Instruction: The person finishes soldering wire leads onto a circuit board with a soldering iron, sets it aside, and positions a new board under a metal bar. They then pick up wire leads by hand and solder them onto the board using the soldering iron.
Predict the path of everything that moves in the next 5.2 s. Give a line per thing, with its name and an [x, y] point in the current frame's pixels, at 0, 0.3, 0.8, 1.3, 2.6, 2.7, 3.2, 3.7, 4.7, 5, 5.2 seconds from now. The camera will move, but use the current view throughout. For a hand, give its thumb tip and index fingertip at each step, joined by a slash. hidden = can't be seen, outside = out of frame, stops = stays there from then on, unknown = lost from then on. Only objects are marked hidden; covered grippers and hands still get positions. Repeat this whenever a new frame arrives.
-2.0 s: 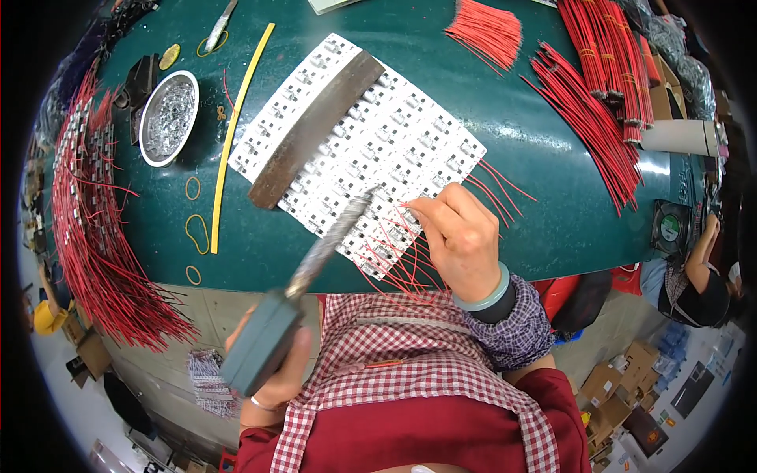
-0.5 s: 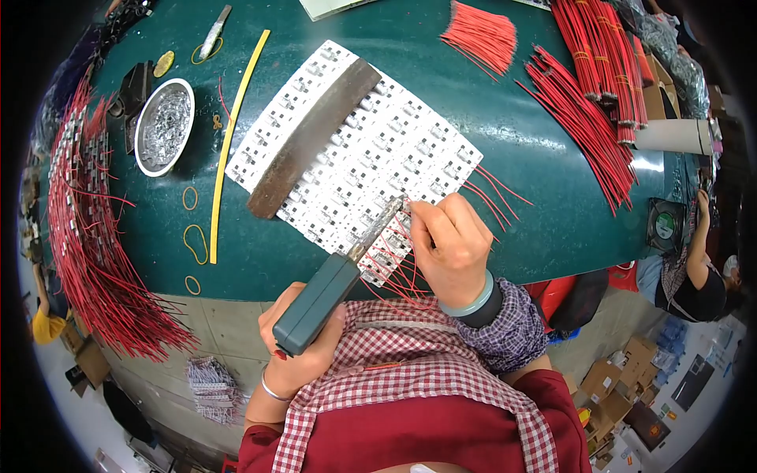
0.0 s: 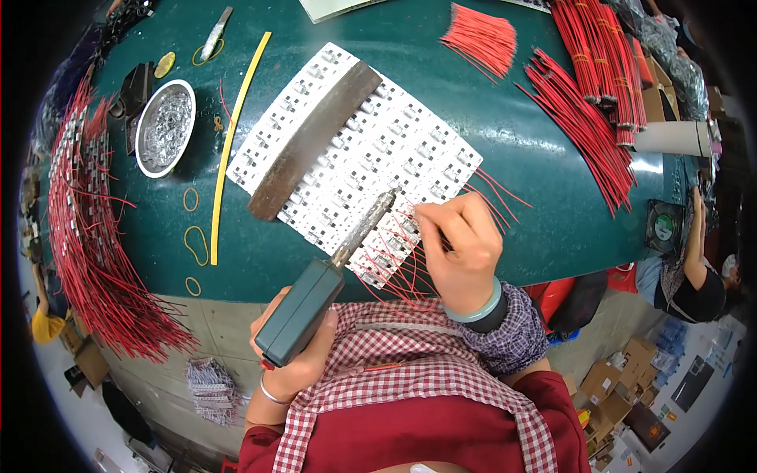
dark green soldering gun: [319, 284] [332, 275] [334, 273] [198, 328] [68, 295] [116, 239] [176, 281] [110, 252] [259, 246] [325, 256] [338, 262]
left hand: [330, 316]/[321, 298] [336, 310]/[329, 294] [335, 314]/[329, 304] [226, 352]/[198, 325] [114, 292]/[109, 285] [145, 259]/[133, 250] [214, 302]/[185, 284] [174, 288]/[144, 280] [292, 302]/[258, 251] [344, 297]/[324, 268] [350, 299]/[336, 279]
right hand: [424, 215]/[426, 209] [429, 207]/[432, 202] [429, 208]/[430, 200] [428, 203]/[431, 198] [425, 194]/[432, 199] [425, 193]/[432, 197] [369, 256]/[373, 249] [389, 231]/[404, 225] [446, 184]/[449, 181] [435, 190]/[441, 188] [428, 198]/[436, 198]

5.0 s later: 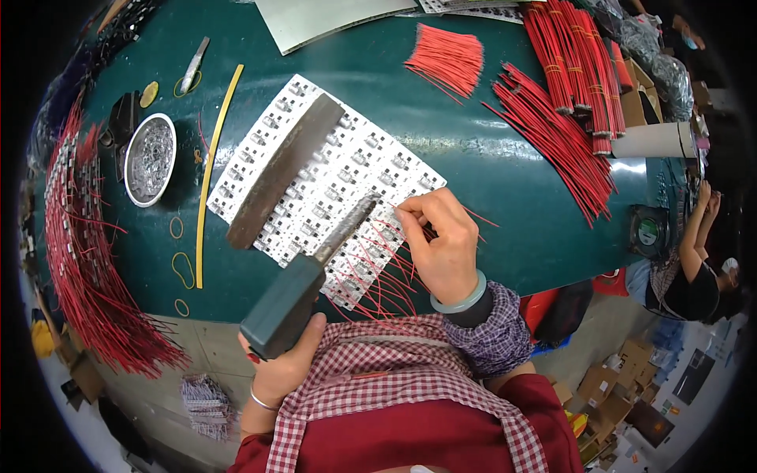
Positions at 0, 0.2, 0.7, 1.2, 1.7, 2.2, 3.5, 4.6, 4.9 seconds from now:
dark green soldering gun: [300, 280] [313, 285] [319, 283] [317, 284] [287, 280] [285, 265] [309, 279] [307, 273] [317, 267]
left hand: [318, 318]/[300, 291] [325, 319]/[311, 301] [324, 319]/[317, 303] [319, 321]/[314, 311] [305, 318]/[289, 290] [301, 303]/[282, 277] [323, 312]/[307, 297] [322, 310]/[308, 291] [326, 302]/[315, 284]
right hand: [402, 214]/[408, 212] [396, 222]/[403, 222] [397, 224]/[401, 225] [397, 223]/[401, 227] [399, 225]/[407, 225] [430, 78]/[436, 76] [416, 216]/[413, 209] stops

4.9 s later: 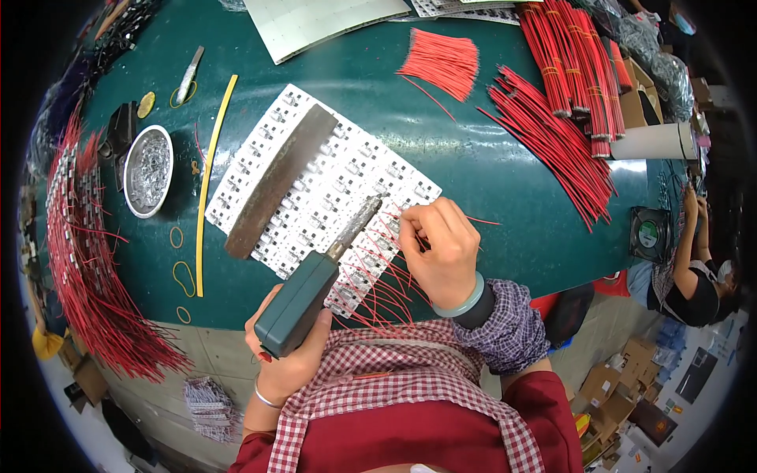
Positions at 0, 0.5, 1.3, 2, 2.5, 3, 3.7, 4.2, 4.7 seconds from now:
dark green soldering gun: [313, 277] [324, 273] [288, 275] [250, 251] [272, 257] [311, 266] [323, 265] [312, 269] [325, 266]
short red wire lead: hidden hidden hidden hidden [420, 163] [407, 202] stops
left hand: [323, 311]/[312, 293] [329, 307]/[324, 299] [307, 314]/[288, 286] [278, 283]/[260, 259] [296, 295]/[277, 276] [324, 303]/[311, 288] [333, 301]/[322, 289] [324, 305]/[313, 289] [332, 303]/[325, 292]
right hand: [410, 219]/[411, 218] [411, 218]/[413, 219] [416, 213]/[420, 208] [394, 82]/[401, 70] [431, 169]/[433, 163] [420, 208]/[417, 202] [420, 217]/[417, 203] stops

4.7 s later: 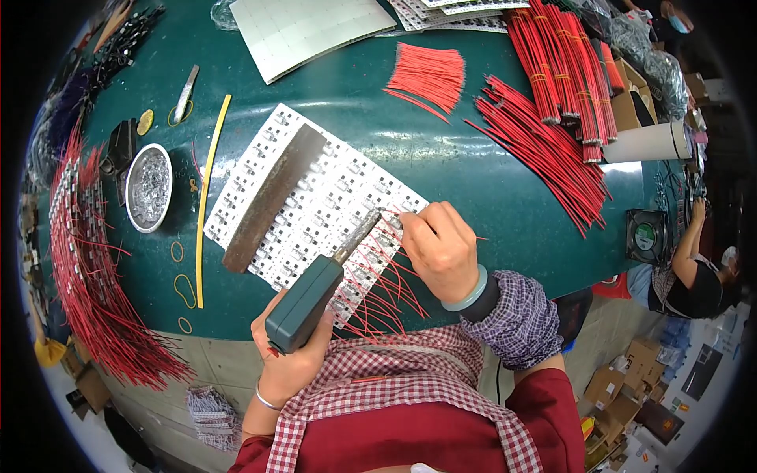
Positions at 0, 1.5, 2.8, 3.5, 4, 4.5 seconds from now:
dark green soldering gun: [319, 279] [307, 280] [327, 265] [260, 254] [251, 252] [298, 255]
left hand: [327, 314]/[320, 304] [323, 315]/[309, 300] [329, 301]/[324, 292] [281, 291]/[266, 267] [282, 287]/[256, 255] [313, 298]/[298, 273]
right hand: [409, 230]/[406, 219] [420, 235]/[417, 224] [411, 223]/[406, 214] [420, 166]/[425, 162] [415, 98]/[416, 94] [428, 195]/[427, 189]

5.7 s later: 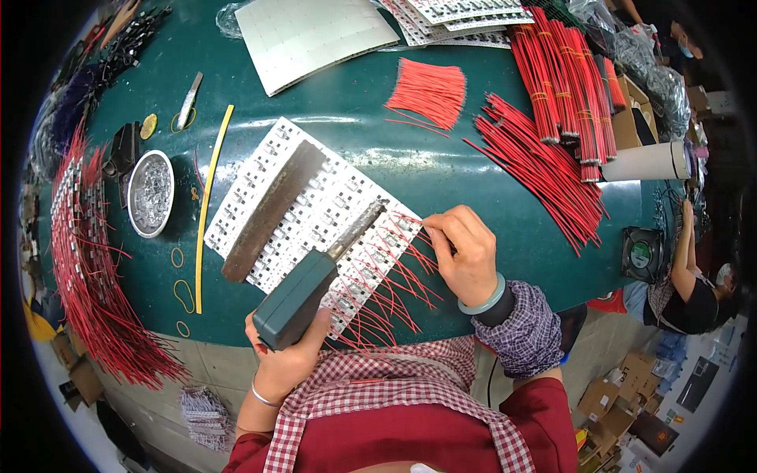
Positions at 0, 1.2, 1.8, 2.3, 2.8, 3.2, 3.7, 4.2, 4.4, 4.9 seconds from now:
dark green soldering gun: [311, 276] [304, 260] [300, 258] [307, 249] [292, 249] [290, 246] [264, 261] [260, 269] [275, 264] [298, 256]
short red wire lead: [416, 220] [393, 200] [394, 196] hidden hidden hidden hidden hidden hidden hidden
small bunch of short red wire leads: hidden hidden hidden hidden hidden [429, 99] [413, 110] [386, 196] [376, 208] [370, 208]
left hand: [324, 315]/[316, 303] [314, 297]/[302, 281] [311, 295]/[300, 282] [318, 290]/[304, 276] [305, 290]/[289, 274] [306, 289]/[290, 270] [289, 298]/[272, 288] [279, 306]/[256, 281] [290, 305]/[273, 285] [303, 294]/[294, 281]
right hand: [432, 228]/[432, 224] [409, 203]/[411, 201] [409, 201]/[411, 200] [441, 152]/[439, 130] [428, 106]/[433, 103] [434, 105]/[432, 102] [422, 136]/[428, 135] [405, 207]/[395, 199] [394, 225]/[385, 208] [384, 225]/[377, 210]

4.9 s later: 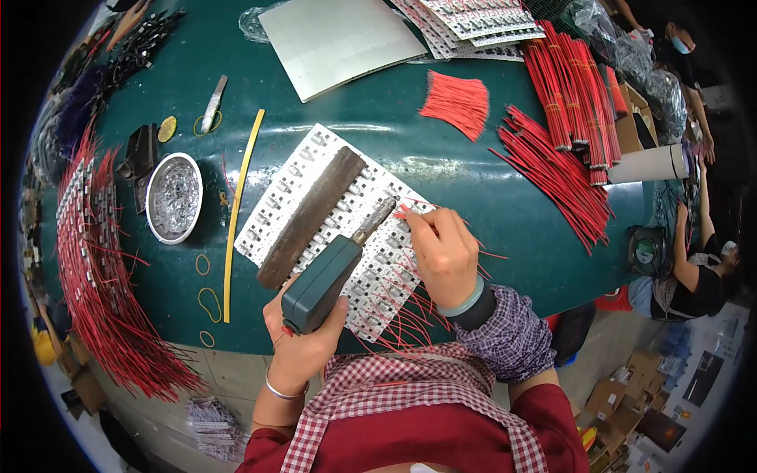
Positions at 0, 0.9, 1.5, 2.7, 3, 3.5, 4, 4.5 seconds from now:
dark green soldering gun: [337, 260] [326, 263] [322, 274] [324, 275] [333, 273] [324, 276] [334, 273] [333, 274]
left hand: [342, 299]/[333, 286] [339, 303]/[328, 292] [334, 312]/[321, 299] [335, 313]/[322, 299] stops

